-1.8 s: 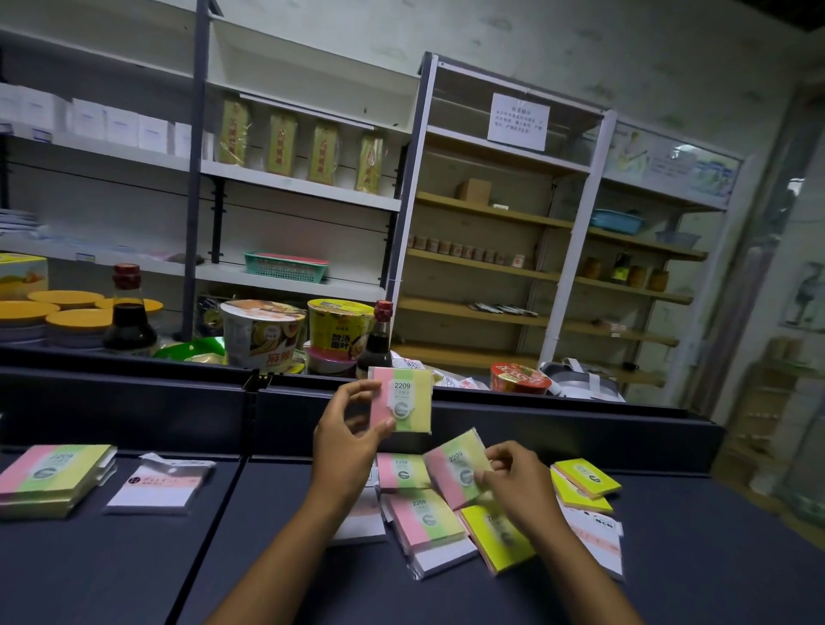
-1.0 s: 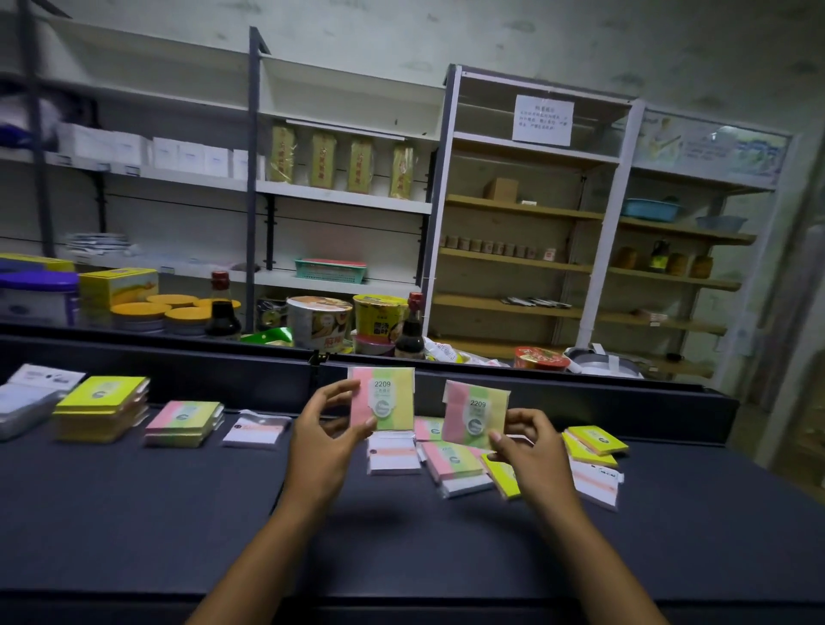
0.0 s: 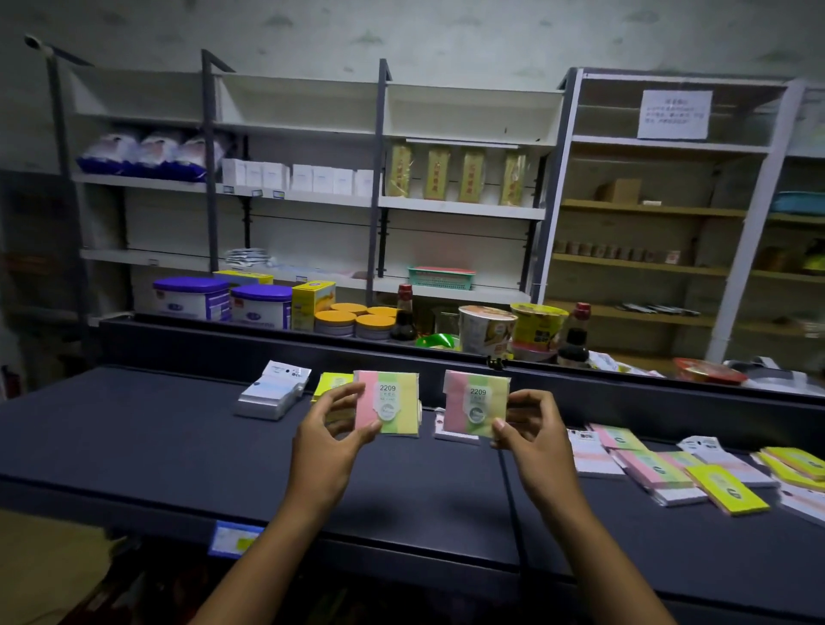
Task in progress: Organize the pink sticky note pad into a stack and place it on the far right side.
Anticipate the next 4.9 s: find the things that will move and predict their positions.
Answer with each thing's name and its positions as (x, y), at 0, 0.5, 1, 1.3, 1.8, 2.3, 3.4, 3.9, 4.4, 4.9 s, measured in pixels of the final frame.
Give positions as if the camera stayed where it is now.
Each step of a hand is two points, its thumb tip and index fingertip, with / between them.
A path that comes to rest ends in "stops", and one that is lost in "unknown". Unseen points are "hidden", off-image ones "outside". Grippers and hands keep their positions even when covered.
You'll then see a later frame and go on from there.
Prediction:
pink-green sticky note pad: (387, 402) (389, 388) (402, 396) (405, 398) (403, 399) hidden hidden hidden hidden hidden
pink-green sticky note pad: (476, 403) (456, 379) (451, 350) (446, 352) (445, 359) (406, 389) hidden (402, 398) stops
left hand: (382, 424)/(367, 387) (386, 405)/(376, 376) (398, 405)/(390, 381) (397, 399)/(392, 386) (396, 376)/(390, 367) (374, 384)/(370, 377) (425, 400)/(423, 391) (526, 437)/(517, 421) (667, 469)/(652, 450) (675, 458)/(654, 439)
right hand: (497, 420)/(508, 401) (472, 392)/(478, 378) (464, 363)/(461, 357) (459, 365)/(455, 356) (458, 368)/(456, 359) (421, 390)/(417, 382) (473, 430)/(482, 416) (611, 482)/(624, 462) (761, 513)/(764, 489) (746, 484)/(745, 465)

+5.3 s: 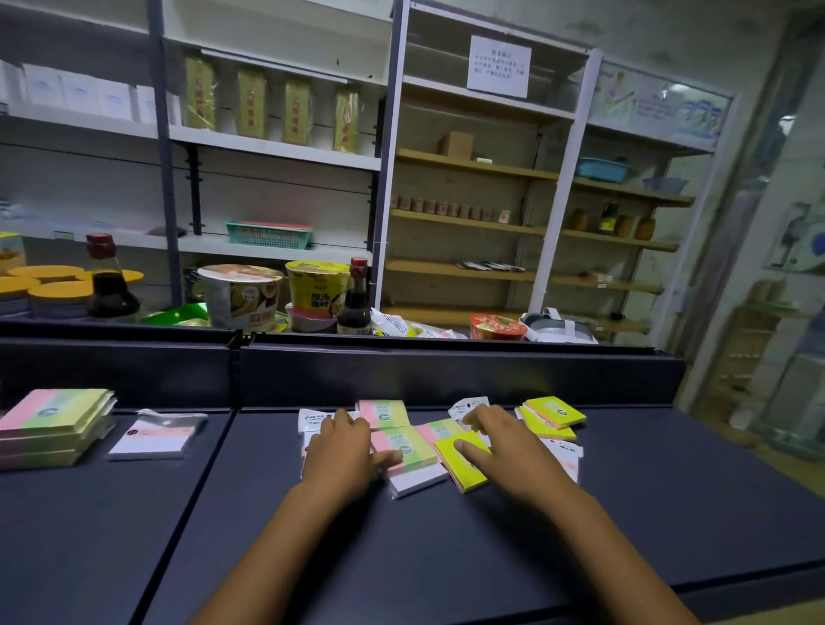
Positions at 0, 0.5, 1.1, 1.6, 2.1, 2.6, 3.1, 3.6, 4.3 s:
pink-green sticky note pad: (406, 447) (405, 440) (387, 380) (384, 385) (377, 412) (193, 474) outside outside (65, 396)
yellow sticky note pad: (464, 459) (464, 459) (466, 458) (466, 452) (459, 448) (367, 456) (180, 482) (102, 421) (116, 370)
left hand: (400, 449)/(369, 428) (405, 454)/(383, 418) (379, 394)/(367, 354) (377, 400)/(363, 358) (367, 430)/(351, 381) (153, 510)/(120, 484) outside outside (17, 411)/(18, 368)
right hand: (456, 438)/(462, 418) (458, 424)/(463, 412) (470, 463)/(480, 428) (465, 468)/(482, 424) (469, 460)/(480, 444) (384, 498)/(393, 463) (177, 539)/(210, 481) (88, 465)/(72, 427) (84, 397)/(62, 359)

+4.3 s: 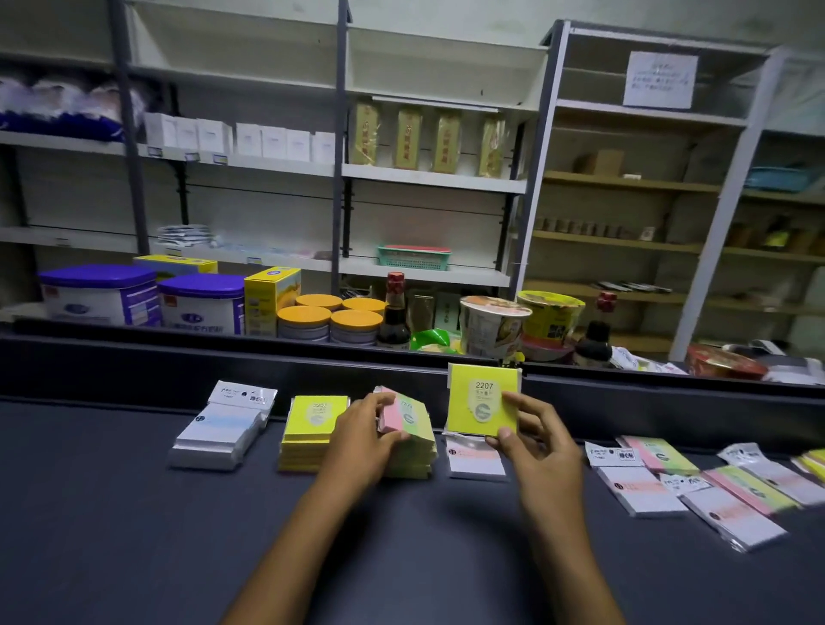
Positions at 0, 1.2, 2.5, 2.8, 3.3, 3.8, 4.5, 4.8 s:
yellow sticky note pad: (482, 401) (376, 392) (310, 402) stops
left hand: (404, 430)/(392, 392) (287, 415)/(274, 395) (381, 403)/(377, 380) (537, 446)/(525, 419) (783, 536)/(754, 496) (791, 490)/(767, 465) (769, 485)/(719, 461) (768, 499)/(709, 469)
right hand: (499, 428)/(503, 396) (387, 412)/(387, 383) (443, 441)/(448, 416) (603, 498)/(608, 466) outside outside outside/(824, 451) (824, 462)/(814, 446)

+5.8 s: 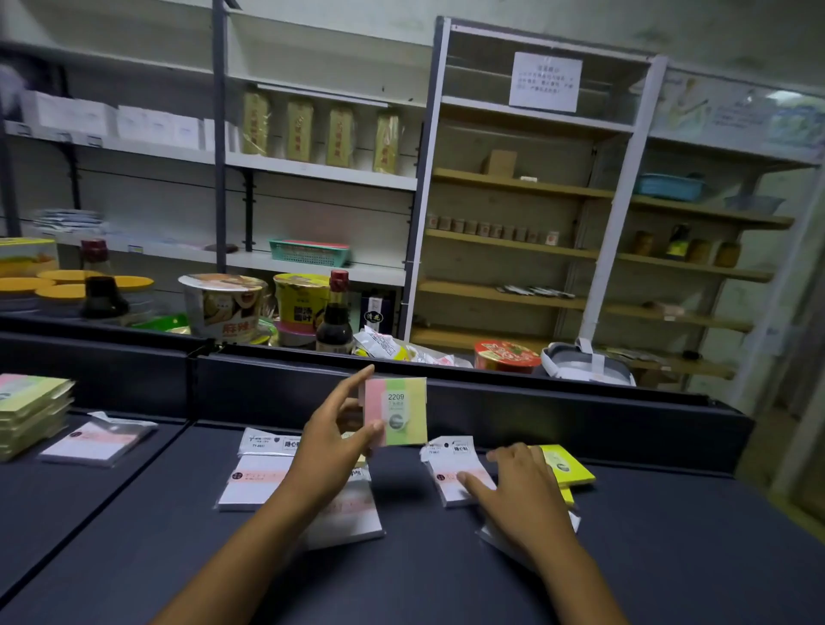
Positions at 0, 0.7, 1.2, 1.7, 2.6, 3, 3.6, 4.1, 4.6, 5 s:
pink-green sticky note pad: (396, 411) (381, 398) (362, 401) (175, 410) outside outside outside outside outside outside
packaged white pad with pink stripe: (456, 470) (447, 462) (464, 444) (327, 422) (56, 379) (58, 325) (84, 318) (92, 329) (114, 371) (107, 408)
left hand: (380, 424)/(377, 369) (367, 408)/(348, 352) (346, 413)/(349, 399) (151, 426)/(155, 400) outside outside outside outside outside outside
right hand: (462, 467)/(484, 454) (446, 492)/(465, 458) (467, 472)/(488, 454) (325, 464)/(340, 443) (38, 422)/(25, 374) (38, 357)/(22, 314) (57, 344)/(56, 308) (65, 354)/(59, 318) (83, 388)/(88, 363) (72, 426)/(87, 405)

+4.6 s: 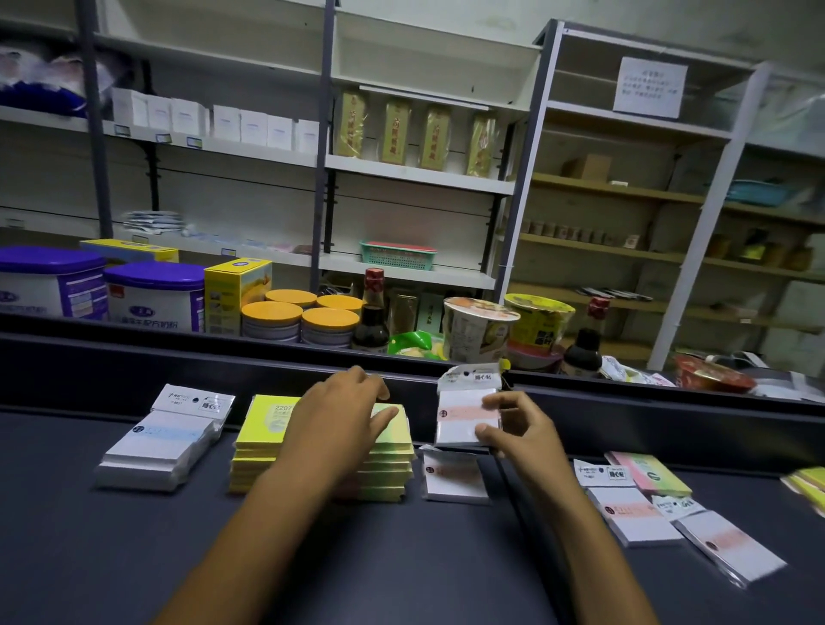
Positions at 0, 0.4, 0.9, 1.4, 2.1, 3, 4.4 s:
packaged white pad with pink stripe: (468, 407) (454, 443) (450, 455) stops
left hand: (399, 397)/(391, 382) (392, 408)/(390, 393) (387, 414)/(383, 399) (418, 424)/(417, 408) (753, 563)/(708, 507) outside outside/(806, 467)
right hand: (476, 429)/(482, 405) (466, 466)/(468, 444) (462, 473)/(454, 462) (499, 474)/(502, 449) outside outside outside

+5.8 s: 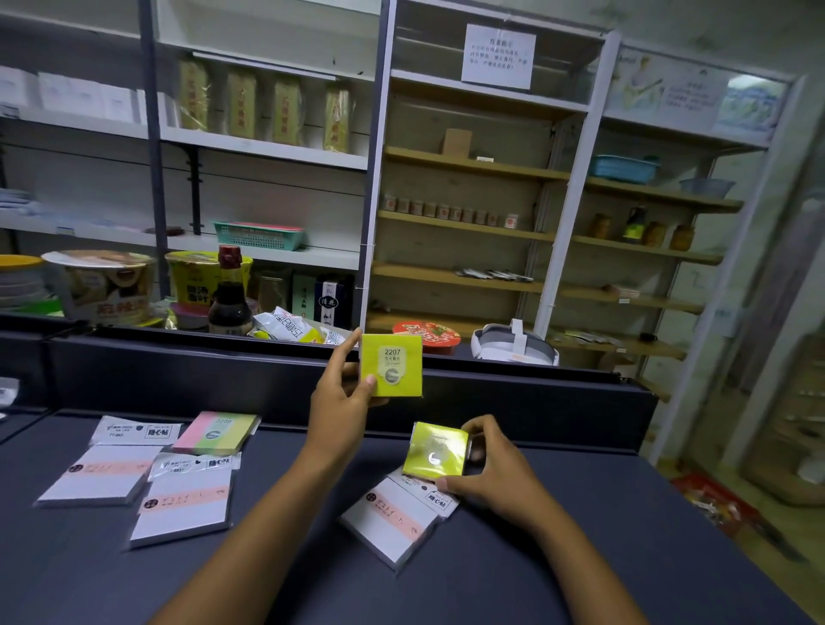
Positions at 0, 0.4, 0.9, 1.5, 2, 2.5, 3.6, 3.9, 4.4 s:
yellow sticky note pad: (391, 365) (358, 383) (141, 450) outside outside outside outside outside outside
yellow sticky note pad: (436, 452) (457, 423) (341, 474) (68, 506) outside outside outside outside outside
left hand: (371, 375)/(360, 327) (335, 394)/(319, 344) (104, 473)/(91, 460) outside outside outside outside outside outside
right hand: (438, 485)/(459, 437) (465, 458)/(484, 396) (338, 535)/(366, 462) (32, 595)/(45, 486) outside outside outside outside outside

